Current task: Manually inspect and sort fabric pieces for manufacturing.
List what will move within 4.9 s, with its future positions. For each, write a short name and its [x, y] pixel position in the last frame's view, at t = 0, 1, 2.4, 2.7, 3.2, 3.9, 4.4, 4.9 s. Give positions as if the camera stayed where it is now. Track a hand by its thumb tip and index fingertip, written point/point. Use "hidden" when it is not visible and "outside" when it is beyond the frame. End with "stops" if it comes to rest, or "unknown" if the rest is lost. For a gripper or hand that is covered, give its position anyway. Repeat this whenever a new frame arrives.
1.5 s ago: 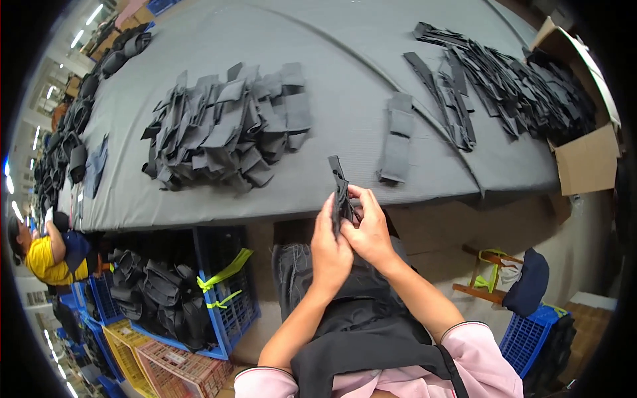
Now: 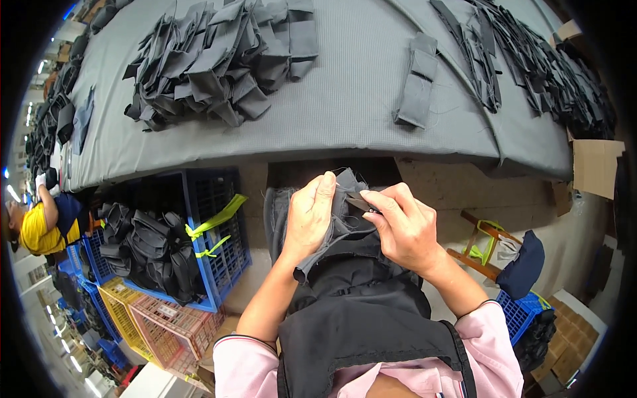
grey fabric strap with black webbing: [340, 224] [336, 240] [337, 186] [336, 181] [338, 181] [322, 174] [319, 178] [320, 180]
black thread snips: [362, 204] hidden [386, 209] [370, 217] [367, 216] [361, 192] [360, 234] [360, 237]
left hand: [330, 173]/[335, 194] [341, 189]/[347, 217] [348, 217]/[325, 182] [349, 213]/[324, 179] [350, 214]/[326, 180] [330, 188]/[339, 174] [301, 173]/[337, 164] [303, 175]/[336, 165]
right hand: [371, 214]/[369, 194] [375, 229]/[367, 222] [382, 218]/[383, 201] [375, 227]/[376, 209] [375, 228]/[374, 212] [357, 208]/[362, 191] [361, 241]/[364, 225] [359, 243]/[361, 227]

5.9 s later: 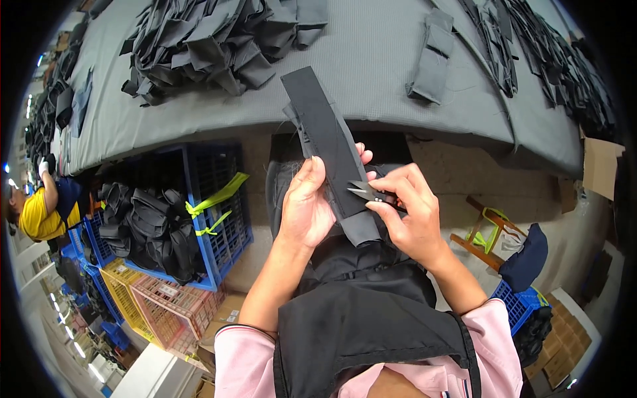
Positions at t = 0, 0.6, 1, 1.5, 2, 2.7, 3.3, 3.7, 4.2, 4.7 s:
grey fabric strap with black webbing: [328, 154] [336, 153] [341, 163] [342, 164] [343, 166] [328, 171] [341, 175] [345, 178] [345, 187] [348, 196]
black thread snips: [376, 195] [372, 194] [390, 181] [384, 187] [384, 192] [377, 189] [350, 210] [375, 215] [381, 209] [391, 178]
left hand: [313, 154]/[346, 140] [320, 157]/[350, 148] [319, 157]/[347, 153] unknown
right hand: [373, 204]/[379, 187] [375, 199]/[379, 186] [388, 190]/[392, 174] [387, 195]/[391, 180] [389, 200]/[392, 185] [371, 202]/[374, 183] [351, 217]/[355, 202] [360, 221]/[369, 199] [369, 220]/[378, 195] [389, 183]/[392, 167]

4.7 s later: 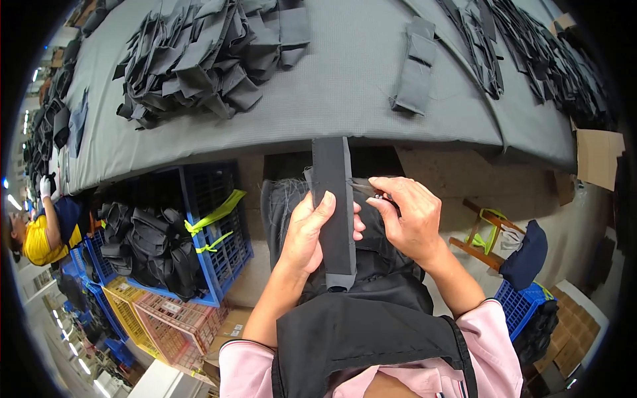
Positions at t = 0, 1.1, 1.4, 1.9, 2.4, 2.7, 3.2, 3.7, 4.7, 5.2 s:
grey fabric strap with black webbing: [335, 213] [343, 217] [350, 219] [349, 215] [352, 200] [344, 196] [353, 195] [374, 200] [361, 207] [361, 208]
black thread snips: [376, 193] [359, 196] [375, 168] [387, 169] [386, 166] [392, 169] [412, 171] [406, 145] [382, 188] [374, 191]
left hand: [328, 191]/[342, 195] [356, 214]/[355, 192] [345, 200]/[356, 179] [339, 189]/[351, 160] [352, 195]/[354, 167] [357, 197]/[349, 164] [370, 199]/[361, 163] [382, 202]/[382, 179] [370, 198]/[371, 185] [369, 202]/[367, 189]
right hand: [375, 198]/[377, 182] [367, 204]/[366, 190] [364, 180]/[367, 159] [378, 174]/[384, 156] [380, 169]/[384, 158] [388, 176]/[398, 159] [402, 173]/[412, 160] [392, 152]/[390, 151] [382, 197]/[388, 180] [378, 195]/[378, 181]

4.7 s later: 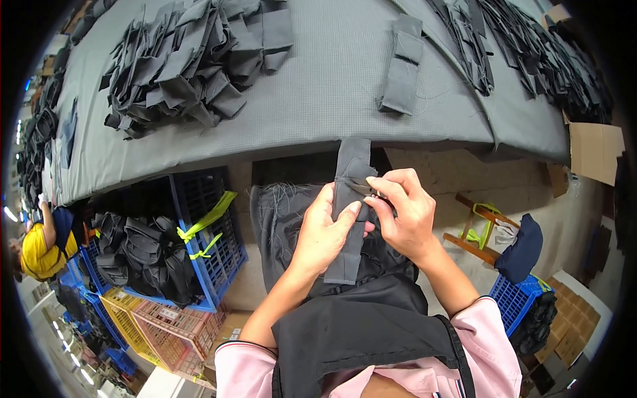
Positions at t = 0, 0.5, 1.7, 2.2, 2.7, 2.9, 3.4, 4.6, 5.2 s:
grey fabric strap with black webbing: [349, 211] [349, 212] [342, 210] [335, 200] [335, 200] [334, 199] [340, 216] [350, 218] [348, 213]
black thread snips: [370, 192] [362, 195] [366, 185] [365, 214] [377, 212] [367, 214] [358, 216] [361, 225] [408, 205]
left hand: [358, 202]/[359, 189] [358, 206]/[356, 192] [349, 210]/[346, 190] [341, 206]/[334, 177] [343, 206]/[332, 175] [341, 205]/[331, 175] [347, 218]/[341, 190] [351, 224]/[351, 199] [351, 219]/[352, 191]
right hand: [370, 201]/[376, 183] [366, 199]/[365, 185] [358, 196]/[356, 184] [367, 222]/[374, 207] [370, 219]/[378, 205] [366, 220]/[372, 208] [362, 226]/[364, 210] [361, 229]/[364, 216] [397, 206]/[404, 192]

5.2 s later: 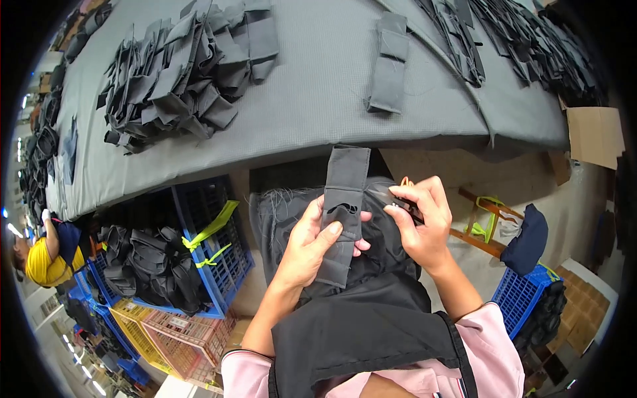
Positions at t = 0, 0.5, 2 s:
black thread snips: [401, 204] [390, 203] [359, 202]
right hand: [390, 206]/[396, 191] [385, 206]/[389, 192] [374, 211]/[364, 194]

